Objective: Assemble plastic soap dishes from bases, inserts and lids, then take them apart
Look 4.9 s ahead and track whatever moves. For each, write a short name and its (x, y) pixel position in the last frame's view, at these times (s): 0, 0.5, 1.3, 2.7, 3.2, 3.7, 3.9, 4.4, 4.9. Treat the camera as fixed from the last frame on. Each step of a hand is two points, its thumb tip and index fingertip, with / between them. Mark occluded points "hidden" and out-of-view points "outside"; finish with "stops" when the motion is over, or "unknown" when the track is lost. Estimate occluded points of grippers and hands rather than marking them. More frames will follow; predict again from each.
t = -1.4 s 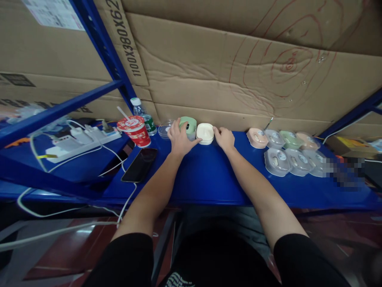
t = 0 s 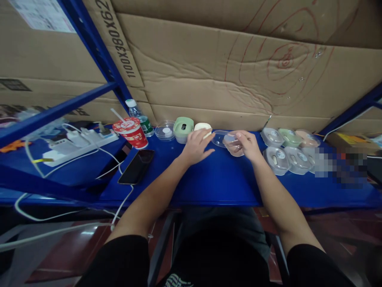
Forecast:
pink soap dish base: (235, 147) (234, 145) (233, 143) (215, 145) (219, 143) (219, 141) (217, 137) (181, 117) (184, 124)
clear soap dish lid: (225, 139) (188, 110) (164, 127) stops
cream soap dish insert: hidden hidden hidden (219, 154) (218, 162) stops
left hand: (213, 149)/(212, 135) (190, 131)/(184, 128) (171, 130)/(162, 126) (213, 154)/(208, 132) (214, 164)/(208, 130) (204, 141)/(204, 138) (209, 146)/(204, 131) (187, 130)/(175, 123) (190, 132)/(177, 123)
right hand: (236, 131)/(230, 133) (248, 123)/(238, 128) (231, 142)/(236, 135) (224, 147)/(219, 136) (226, 144)/(221, 135) (235, 135)/(222, 137) (229, 137)/(226, 136) (221, 150)/(221, 143) (225, 157)/(226, 158)

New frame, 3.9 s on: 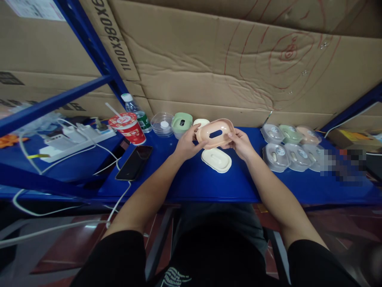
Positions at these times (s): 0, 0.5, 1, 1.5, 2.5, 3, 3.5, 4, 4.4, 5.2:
pink soap dish base: (215, 133) (179, 112) (182, 119) stops
cream soap dish insert: (216, 159) (216, 159) (218, 158) (215, 133) (201, 126) stops
grey soap dish base: (276, 158) (276, 158) (276, 158) (276, 158) (276, 158) (276, 158) (232, 146) (224, 149) stops
clear soap dish lid: (277, 155) (277, 155) (277, 155) (277, 155) (277, 155) (277, 155) (233, 143) (224, 144) (215, 139) (161, 123)
left hand: (207, 142)/(202, 127) (185, 126)/(172, 119) (188, 128)/(175, 119) (189, 128)/(175, 115) (197, 136)/(184, 116) (196, 134)/(181, 116) (195, 132)/(181, 116) (210, 142)/(202, 123) (197, 133)/(199, 131) (155, 117)/(147, 113)
right hand: (228, 133)/(225, 132) (219, 146)/(220, 140) (223, 153)/(225, 155) (223, 137)/(223, 138) unknown

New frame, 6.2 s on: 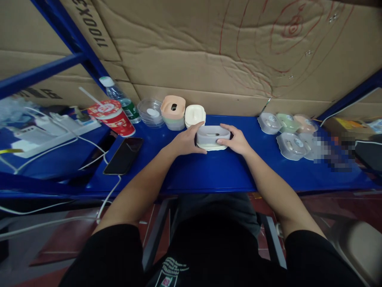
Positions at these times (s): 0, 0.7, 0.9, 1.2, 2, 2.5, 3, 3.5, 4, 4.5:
grey soap dish base: (213, 136) (229, 113) (227, 115) (226, 115) (222, 119) (223, 131) (168, 98) (173, 104) stops
cream soap dish insert: (214, 147) (192, 109) (194, 113) stops
grey soap dish base: (269, 124) (269, 124) (269, 124) (269, 124) (269, 124) (269, 124) (269, 124) (269, 124) (267, 121) (261, 121)
clear soap dish lid: (270, 121) (270, 121) (270, 121) (270, 121) (270, 121) (270, 121) (270, 121) (270, 121) (268, 118) (262, 119)
left hand: (206, 154)/(203, 122) (198, 125)/(185, 111) (201, 126)/(191, 117) (199, 130)/(194, 116) (203, 127)/(199, 113) (211, 141)/(215, 124) (176, 111)/(151, 97) (183, 115)/(156, 97) (182, 116)/(154, 97) (179, 113)/(148, 96)
right hand: (217, 141)/(219, 125) (245, 115)/(229, 117) (241, 116)/(228, 119) (241, 116)/(228, 120) (237, 119)/(226, 124) (243, 119)/(230, 131) (233, 119)/(228, 125) (226, 125)/(225, 129) (258, 124)/(266, 120) (251, 124)/(266, 118)

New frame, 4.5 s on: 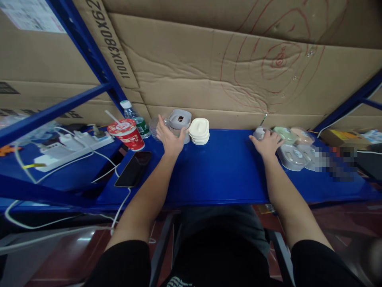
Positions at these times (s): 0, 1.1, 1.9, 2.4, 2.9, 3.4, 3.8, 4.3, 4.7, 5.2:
grey soap dish base: (261, 134) (229, 157) (225, 156) (222, 156) (220, 156) (220, 151) (223, 144) (179, 111) (183, 116) (182, 116)
clear soap dish lid: (261, 132) (229, 151) (159, 120) (159, 127) stops
cream soap dish insert: hidden hidden hidden hidden (226, 168) (216, 166) (216, 166) (216, 166) (216, 166) (222, 154)
left hand: (185, 129)/(160, 115) (222, 163)/(228, 147) (169, 125)/(144, 118) (189, 134)/(181, 124) (218, 169)/(220, 144) (216, 156)/(215, 144) (216, 158)/(213, 133) (189, 129)/(171, 116) stops
right hand: (251, 136)/(265, 131) (245, 133)/(227, 140) (234, 143)/(228, 140) (224, 170)/(220, 148) (222, 168)/(217, 149) (231, 152)/(223, 141) (240, 134)/(233, 143) (227, 154)/(221, 150) (229, 173)/(221, 165) (236, 160)/(234, 159)

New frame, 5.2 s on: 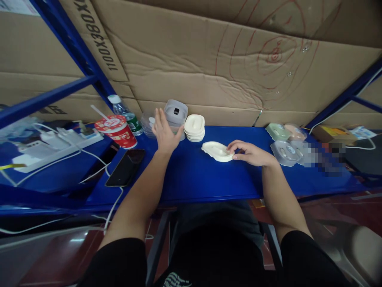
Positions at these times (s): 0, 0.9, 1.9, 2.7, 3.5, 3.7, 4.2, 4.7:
cream soap dish insert: (217, 151) (195, 121) stops
grey soap dish base: (284, 154) (284, 154) (227, 149) (226, 149) (223, 147) (218, 149) (215, 149) (212, 139)
clear soap dish lid: (285, 151) (285, 151) (225, 144) (145, 106) (152, 119) stops
left hand: (185, 125)/(163, 109) (189, 128)/(164, 110) (210, 145)/(199, 123) (137, 120)/(133, 116) (168, 122)/(162, 118) (208, 151)/(204, 135) (210, 162)/(209, 137) (201, 139)/(199, 137)
right hand: (231, 157)/(229, 155) (217, 132)/(220, 117) (223, 153)/(217, 137) (238, 129)/(238, 127) (224, 161)/(221, 140) (219, 160)/(214, 141) (217, 157)/(215, 140) (227, 144)/(222, 135)

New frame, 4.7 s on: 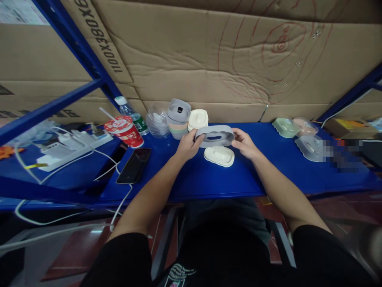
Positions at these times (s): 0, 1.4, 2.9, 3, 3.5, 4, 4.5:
grey soap dish base: (215, 136) (184, 108) (181, 107) stops
cream soap dish insert: (219, 156) (218, 155) (198, 117) stops
green soap dish base: (286, 128) (286, 128) (286, 128) (286, 128) (286, 128) (277, 127) (264, 133)
clear soap dish lid: (286, 126) (286, 126) (286, 126) (286, 126) (286, 126) (278, 125) (265, 130)
left hand: (204, 137)/(203, 135) (199, 128)/(180, 107) (190, 127)/(167, 113) (189, 127)/(166, 112) (190, 127)/(166, 112) (191, 129)/(169, 112) (191, 129)/(170, 113)
right hand: (231, 141)/(225, 133) (234, 157)/(224, 156) (197, 126)/(200, 114) (196, 127)/(201, 113) (242, 123)/(252, 112) (267, 131)/(282, 121) (258, 135)/(266, 126)

